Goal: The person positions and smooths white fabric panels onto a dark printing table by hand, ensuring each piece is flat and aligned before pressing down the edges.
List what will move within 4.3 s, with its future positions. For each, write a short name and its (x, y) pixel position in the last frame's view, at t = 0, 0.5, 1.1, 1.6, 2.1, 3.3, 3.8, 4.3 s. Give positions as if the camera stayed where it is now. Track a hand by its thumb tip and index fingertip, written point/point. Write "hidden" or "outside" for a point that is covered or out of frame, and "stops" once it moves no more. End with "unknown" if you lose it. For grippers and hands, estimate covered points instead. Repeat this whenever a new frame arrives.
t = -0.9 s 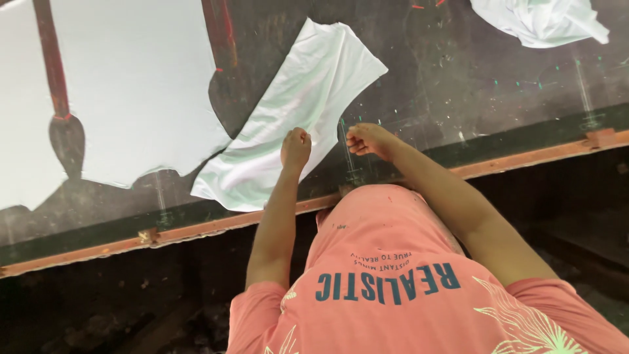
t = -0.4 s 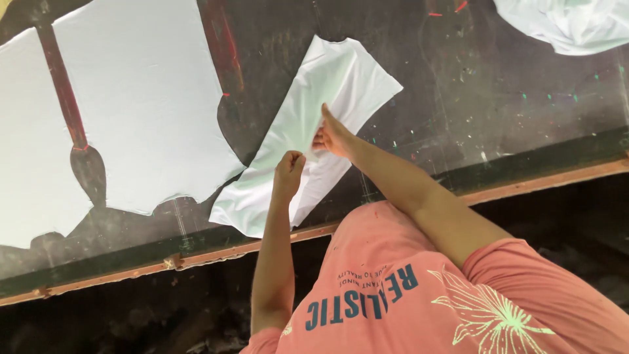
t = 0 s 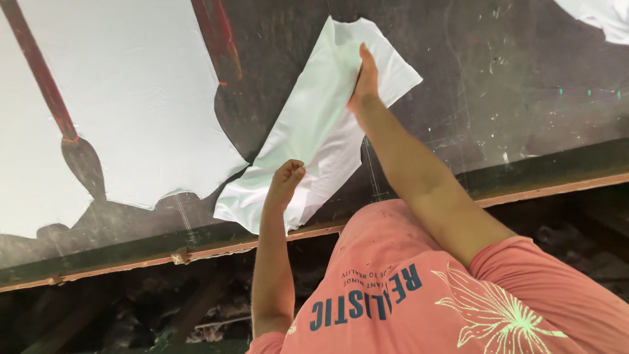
white fabric panel: (314, 128) (318, 132) (320, 131) (318, 136) (319, 133) (332, 123) (336, 123) (336, 111)
left hand: (304, 169)/(305, 169) (302, 171)/(304, 172) (313, 165)/(307, 165) (318, 162)/(315, 159) (285, 150)/(288, 147) (357, 50)/(355, 47) (389, 57)/(381, 53) unknown
right hand: (365, 45)/(342, 44) (347, 50)/(369, 56) (383, 49)/(390, 52) (386, 60)/(390, 58) (392, 50)/(391, 60) (399, 110)/(406, 110) (399, 117)/(404, 116) (381, 86)/(389, 62)

